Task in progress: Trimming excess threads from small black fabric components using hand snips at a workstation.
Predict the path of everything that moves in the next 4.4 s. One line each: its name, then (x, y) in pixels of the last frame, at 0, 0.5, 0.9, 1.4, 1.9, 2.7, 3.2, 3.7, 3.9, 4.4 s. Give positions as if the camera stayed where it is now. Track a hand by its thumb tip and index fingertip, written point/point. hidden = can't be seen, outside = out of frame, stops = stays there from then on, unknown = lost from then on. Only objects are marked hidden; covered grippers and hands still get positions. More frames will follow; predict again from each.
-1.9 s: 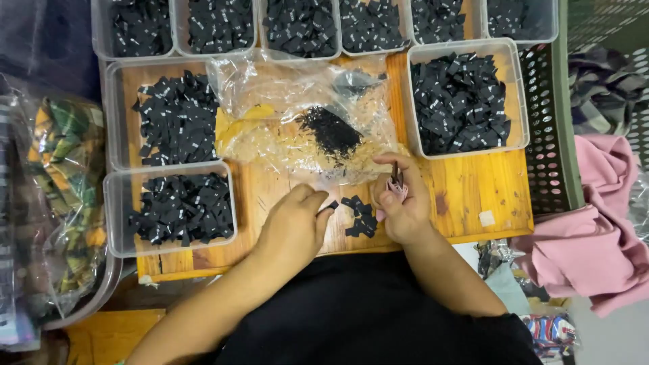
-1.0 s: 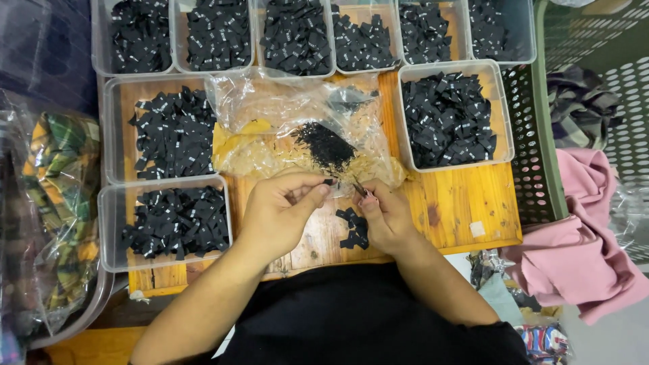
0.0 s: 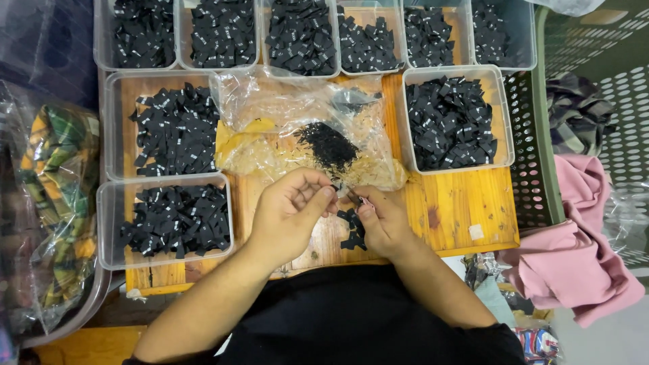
thread snips with pink-wrapped handle: (359, 200) (351, 201) (352, 201) (352, 200) (352, 201) (348, 199) (344, 196) (345, 191) (356, 186) (373, 196)
left hand: (328, 190)/(334, 184) (332, 198)/(339, 194) (334, 197)/(338, 196) (340, 198)/(340, 198) (342, 198)/(343, 199) (337, 196)/(339, 199) (329, 195)/(334, 195) (330, 190)/(334, 187) (329, 190)/(334, 185) (329, 185)/(338, 176)
right hand: (364, 199)/(347, 197) (357, 205)/(349, 208) (357, 206)/(349, 207) (359, 205)/(349, 208) (362, 203)/(350, 209) (358, 206)/(350, 209) (351, 201)/(350, 209) (355, 193)/(353, 208) (367, 188)/(360, 205) (353, 200)/(362, 199)

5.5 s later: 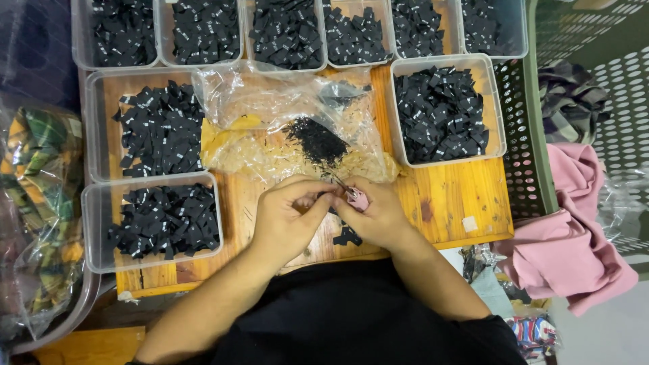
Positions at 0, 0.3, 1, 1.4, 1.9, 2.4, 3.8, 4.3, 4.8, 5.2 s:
thread snips with pink-wrapped handle: (354, 195) (362, 190) (363, 190) (336, 191) (335, 193) (335, 192) stops
small black fabric label: (333, 193) (332, 189) (334, 189) (322, 184) (324, 189) stops
left hand: (335, 197)/(339, 186) (326, 194)/(325, 183) (329, 194)/(331, 185) (317, 186)/(320, 180) (320, 191)/(322, 185) (321, 190)/(323, 185) (317, 193)/(320, 187) (318, 194)/(320, 189) (317, 196)/(322, 193) (315, 197)/(319, 196)

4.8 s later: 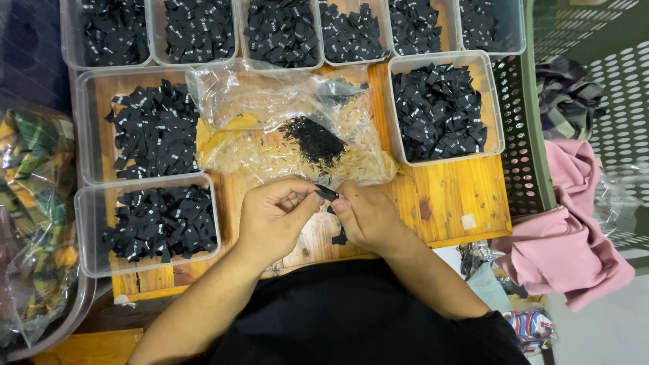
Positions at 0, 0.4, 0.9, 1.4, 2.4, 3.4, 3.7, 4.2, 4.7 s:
thread snips with pink-wrapped handle: (331, 195) (329, 194) (342, 185) (351, 186) (347, 178) (369, 17) (392, 80) (406, 186) (395, 202)
left hand: (315, 196)/(320, 194) (314, 197)/(317, 197) (311, 187)/(318, 182) (314, 195)/(319, 177) (305, 192)/(296, 154) (335, 210)/(342, 203) (331, 212)/(342, 205) (335, 213)/(346, 209) (340, 217)/(344, 215)
right hand: (340, 198)/(340, 205) (338, 199)/(339, 203) (348, 190)/(345, 190) (328, 189)/(329, 181) (322, 181)/(323, 177) (373, 29)/(373, 26) (371, 84)/(367, 72) (374, 193)/(372, 176) (373, 203)/(366, 196)

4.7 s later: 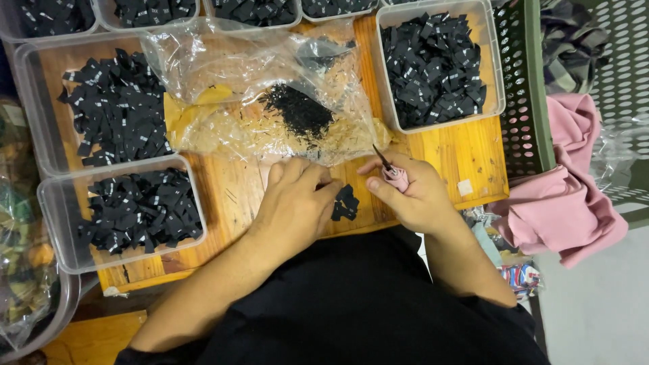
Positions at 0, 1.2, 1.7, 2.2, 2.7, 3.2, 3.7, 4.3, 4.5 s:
thread snips with pink-wrapped handle: (391, 172) (373, 172) (347, 173) (331, 170) (326, 171) (323, 171) stops
small black fabric label: hidden (331, 186) (319, 174) (315, 164) (312, 165) (308, 165) (307, 165) stops
left hand: (333, 191)/(337, 189) (325, 187)/(330, 186) (313, 179)/(319, 173) (308, 165)/(314, 160) (309, 164)/(315, 163) (304, 163)/(309, 166) stops
right hand: (368, 175)/(360, 167) (364, 189)/(352, 173) (355, 178)/(341, 183) (338, 176)/(333, 179) (331, 172)/(328, 178) stops

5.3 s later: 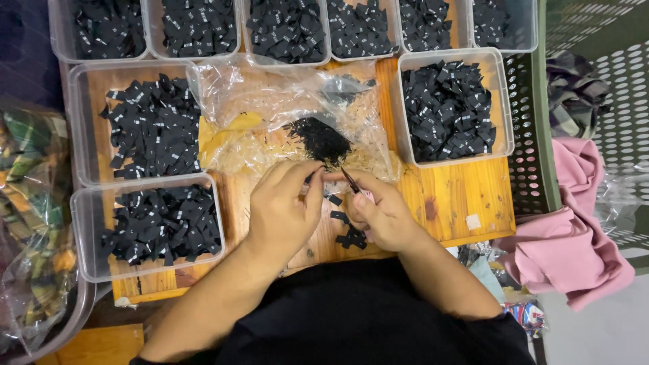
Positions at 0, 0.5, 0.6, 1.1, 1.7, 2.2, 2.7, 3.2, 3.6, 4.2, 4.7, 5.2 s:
thread snips with pink-wrapped handle: (354, 187) (368, 187) (368, 186) (374, 184) (376, 182) (372, 184) (355, 186) (342, 190) (342, 191) (341, 190) (338, 187) (375, 182)
small black fabric label: (317, 172) (334, 178) (334, 178) (341, 179) (341, 186) (341, 188) (333, 179) (331, 183) (332, 184) (332, 184) (330, 181) (326, 180)
left hand: (319, 169)/(322, 165) (328, 179)/(329, 167) (326, 180)/(325, 171) (329, 184)/(329, 170) (334, 190)/(335, 179) (338, 192)/(339, 181) (326, 182)/(331, 172) (325, 187)/(330, 180) (326, 186)/(330, 181) (325, 186)/(329, 183) (326, 185)/(328, 183) (311, 178)/(328, 172)
right hand: (358, 192)/(332, 177) (345, 190)/(342, 168) (341, 190)/(340, 170) (346, 184)/(348, 181) (351, 187)/(349, 178) (348, 188)/(346, 185) (366, 190)/(349, 199) (349, 196)/(341, 197) (351, 197)/(343, 198) (349, 196)/(343, 201) (349, 194)/(344, 203) (372, 186)/(361, 191)

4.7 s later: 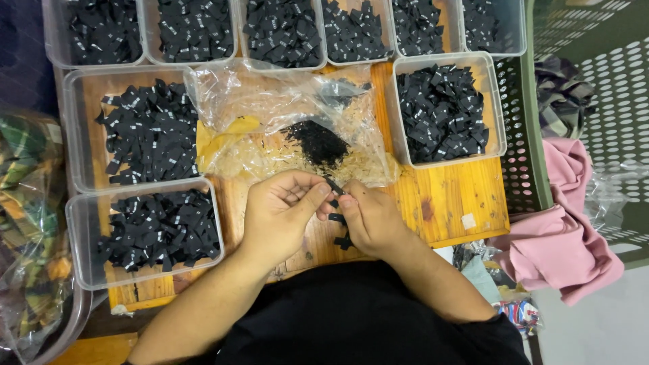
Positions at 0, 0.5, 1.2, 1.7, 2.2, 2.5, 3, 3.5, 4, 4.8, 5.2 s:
thread snips with pink-wrapped handle: (337, 189) (373, 183) (379, 188) (404, 200) (387, 211) (411, 200) (410, 201) (406, 202) (375, 195) (370, 188) (344, 186)
small black fabric label: (330, 182) (325, 181) (347, 191) hidden hidden hidden hidden hidden hidden hidden hidden
small black fabric label: (334, 204) (334, 204) (334, 204) (334, 204) (334, 204) (334, 204) (335, 204) (335, 198) (335, 192) (334, 183) (323, 177)
left hand: (325, 186)/(328, 185) (311, 180)/(327, 174) (343, 200)/(349, 185) (362, 118)/(359, 138) (335, 53)/(337, 48) (352, 77)/(366, 52) (330, 218)/(334, 213) (327, 214)/(331, 212) (328, 192)/(338, 186) (326, 189)/(329, 177) (317, 183)/(321, 174)
right hand: (348, 195)/(342, 204) (371, 187)/(360, 192) (353, 190)/(353, 187) (384, 206)/(374, 181) (368, 221)/(354, 193) (390, 212)/(380, 188) (394, 212)/(385, 183) (385, 212)/(376, 185) (349, 187)/(349, 176) (348, 185)/(346, 178) (350, 189)/(340, 195)

